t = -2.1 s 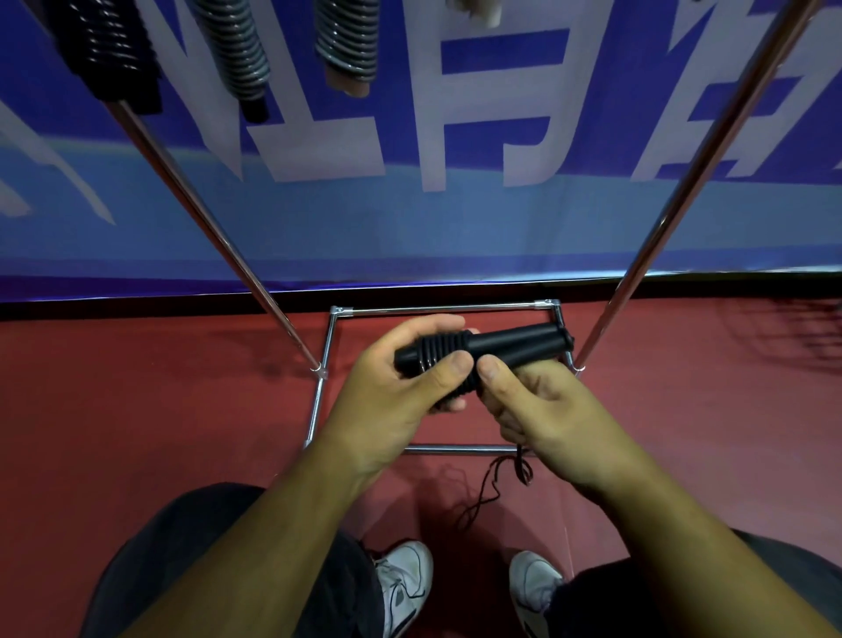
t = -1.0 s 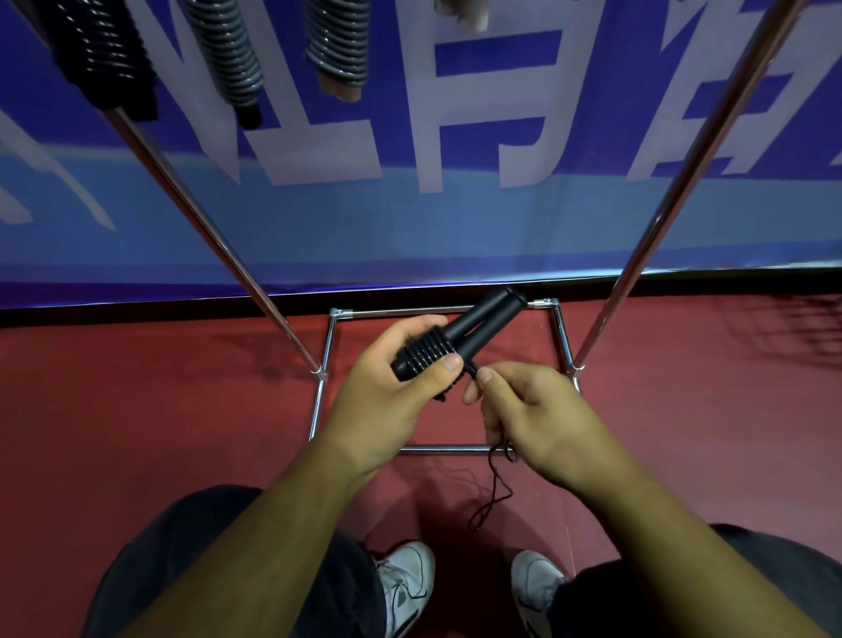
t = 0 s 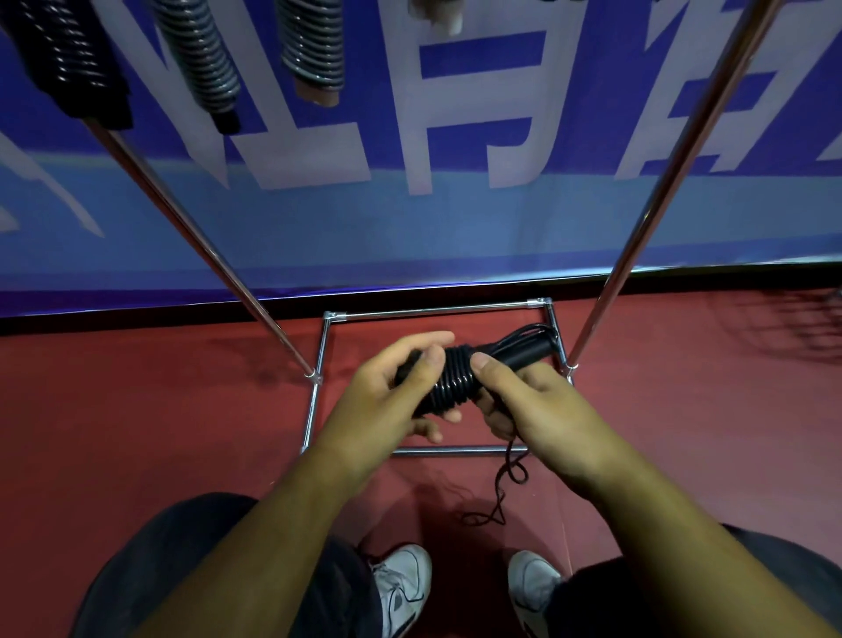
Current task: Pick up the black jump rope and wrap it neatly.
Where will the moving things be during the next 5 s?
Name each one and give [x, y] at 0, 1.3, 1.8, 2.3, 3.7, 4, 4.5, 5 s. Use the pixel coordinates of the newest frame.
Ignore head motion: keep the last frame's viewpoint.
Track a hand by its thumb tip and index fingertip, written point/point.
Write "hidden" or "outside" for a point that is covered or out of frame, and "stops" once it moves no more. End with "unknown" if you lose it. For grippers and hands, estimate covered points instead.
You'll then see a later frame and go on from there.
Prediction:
black jump rope: [471, 368] [465, 375] [452, 375] [439, 361] [446, 370] [440, 365] [460, 382] [446, 390]
left hand: [442, 348]/[454, 336] [463, 374]/[448, 325] [458, 380]/[463, 344] [454, 385]/[442, 350] [453, 388]/[462, 354] [452, 387]/[445, 352] [465, 405]/[470, 365] [464, 379]/[459, 331]
right hand: [470, 352]/[480, 399] [468, 349]/[500, 420] [471, 364]/[474, 421] [470, 367]/[469, 417] [465, 367]/[482, 419] [458, 367]/[469, 423] [472, 349]/[486, 406] [457, 362]/[485, 417]

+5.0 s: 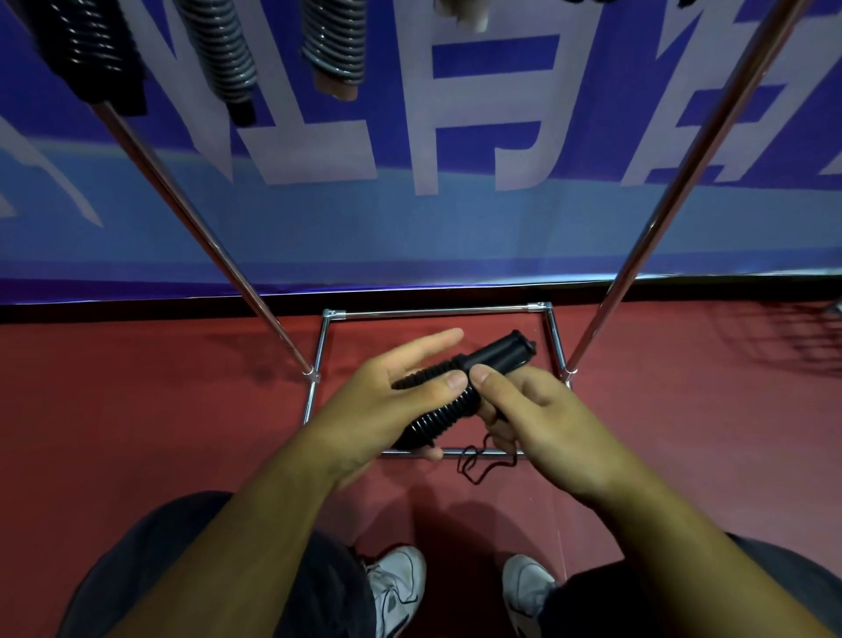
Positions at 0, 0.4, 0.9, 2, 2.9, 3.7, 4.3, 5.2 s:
black jump rope: [455, 391] [453, 376] [446, 368] [462, 388] [453, 366] [466, 431] [458, 460] [428, 392]
left hand: [474, 380]/[468, 332] [469, 394]/[481, 353] [462, 390]/[460, 355] [469, 371]/[475, 338] [460, 380]/[466, 338] [458, 451]/[488, 413] [447, 479]/[486, 413] [432, 390]/[451, 340]
right hand: [468, 363]/[494, 420] [473, 376]/[479, 414] [469, 374]/[482, 423] [492, 355]/[490, 405] [479, 380]/[478, 415] [483, 423]/[493, 429] [472, 424]/[498, 448] [464, 379]/[458, 425]

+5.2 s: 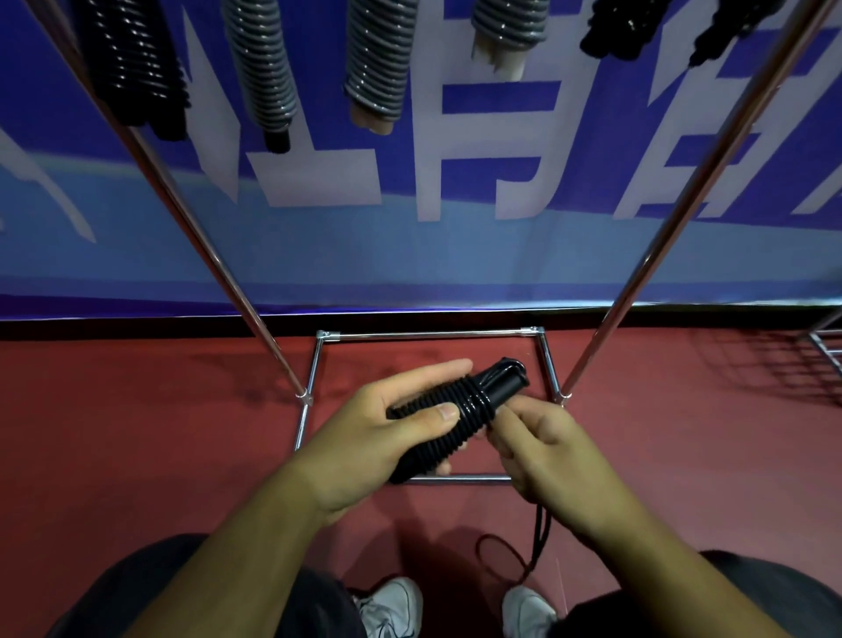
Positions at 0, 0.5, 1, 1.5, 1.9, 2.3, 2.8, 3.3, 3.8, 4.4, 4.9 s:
black jump rope: [451, 417] [454, 417] [439, 415] [460, 436] [452, 450] [436, 426] [448, 442] [437, 472] [430, 439] [443, 442] [436, 444]
left hand: [457, 415]/[473, 365] [458, 412]/[470, 373] [447, 415]/[460, 374] [469, 449]/[498, 398] [478, 429]/[477, 382] [466, 435]/[477, 400] [475, 449]/[468, 418] [472, 455]/[486, 411] [462, 449]/[467, 416] [476, 447]/[482, 384] [468, 439]/[483, 417]
right hand: [484, 405]/[484, 452] [494, 392]/[521, 457] [486, 420]/[475, 458] [506, 376]/[504, 450] [486, 406]/[484, 451] [473, 415]/[495, 465] [467, 399]/[505, 466] [473, 436]/[456, 457] [457, 429]/[477, 490] [481, 405]/[484, 455] [472, 420]/[480, 471]

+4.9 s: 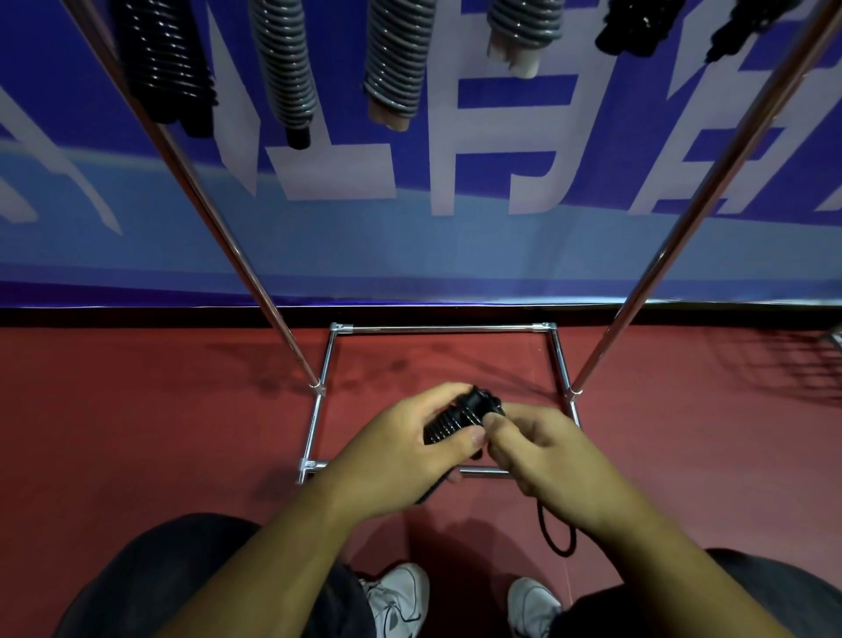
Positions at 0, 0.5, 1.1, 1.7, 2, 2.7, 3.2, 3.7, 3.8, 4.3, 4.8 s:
black jump rope: [446, 431] [457, 443] [448, 450] [452, 428] [440, 465] [432, 440] [439, 450] [448, 448] [453, 448] [462, 432] [448, 454]
left hand: [477, 427]/[492, 406] [457, 390]/[490, 388] [483, 386]/[502, 359] [495, 444]/[492, 371] [486, 411]/[505, 385] [451, 368]/[465, 397] [457, 374]/[477, 419] [469, 387]/[474, 425] [473, 392]/[473, 429] [482, 406]/[490, 432] [462, 375]/[494, 418]
right hand: [482, 409]/[488, 458] [472, 404]/[464, 428] [484, 401]/[480, 439] [474, 407]/[468, 442] [472, 438]/[465, 454] [469, 431]/[462, 392] [474, 423]/[492, 437] [477, 422]/[481, 445] [474, 425]/[475, 449] [478, 431]/[514, 458] [504, 388]/[502, 358]

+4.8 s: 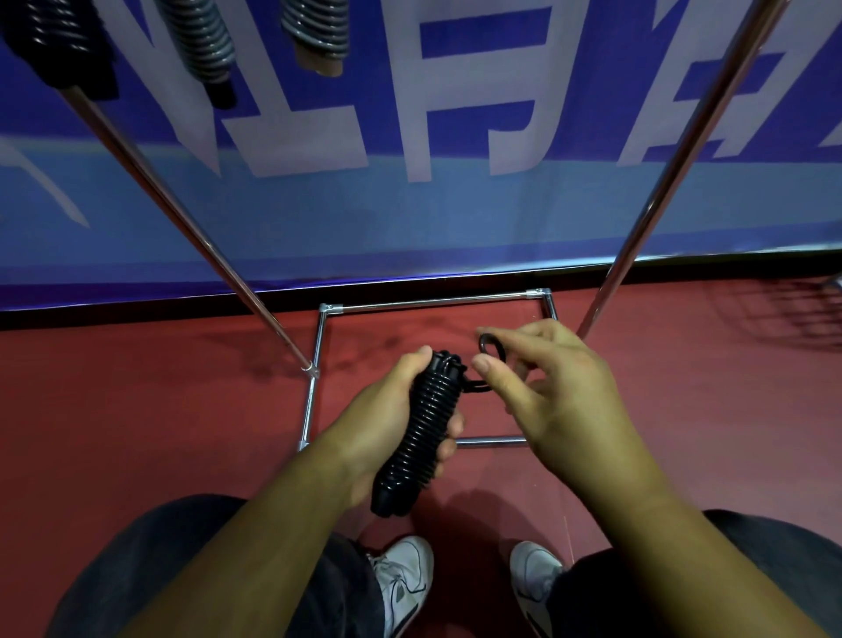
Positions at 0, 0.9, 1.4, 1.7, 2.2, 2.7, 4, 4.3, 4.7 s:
black jump rope: [422, 431] [425, 437] [422, 433] [423, 435] [427, 444] [416, 455] [422, 460] [425, 454] [420, 451]
left hand: [433, 348]/[472, 390] [450, 353]/[471, 396] [447, 348]/[471, 387] [455, 360]/[467, 400] [461, 380]/[461, 423] [456, 375]/[473, 416] [464, 387]/[479, 423] [465, 390]/[483, 402] [465, 377]/[473, 414]
right hand: [476, 359]/[474, 327] [458, 401]/[451, 343] [462, 398]/[466, 381] [467, 406]/[466, 383] [462, 422]/[480, 415] [461, 408]/[471, 410] [463, 430]/[481, 423] [472, 415]/[488, 412] [460, 417]/[478, 398]

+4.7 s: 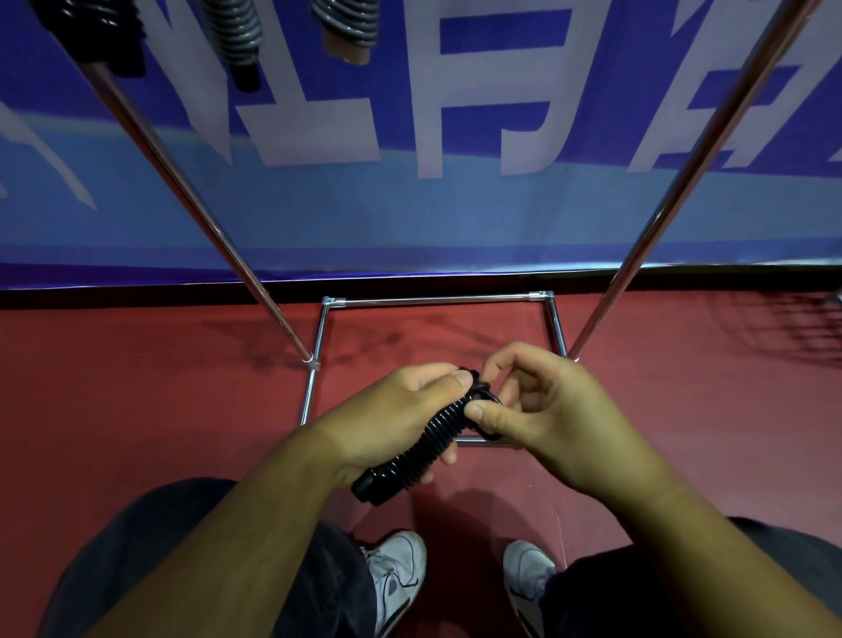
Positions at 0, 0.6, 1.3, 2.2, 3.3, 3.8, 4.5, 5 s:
black jump rope: [426, 443] [427, 440] [439, 440] [448, 417] [446, 433] [450, 413] stops
left hand: [474, 372]/[481, 409] [473, 370]/[480, 400] [486, 397]/[481, 419] [472, 347]/[491, 369] [479, 365]/[497, 390] [473, 345]/[494, 372] [480, 363]/[495, 377] [469, 354]/[489, 372]
right hand: [467, 412]/[486, 393] [484, 411]/[504, 383] [489, 427]/[517, 394] [492, 366]/[494, 367] [488, 386]/[491, 370] [497, 370]/[502, 369] [494, 377]/[498, 356] [492, 383]/[503, 389]

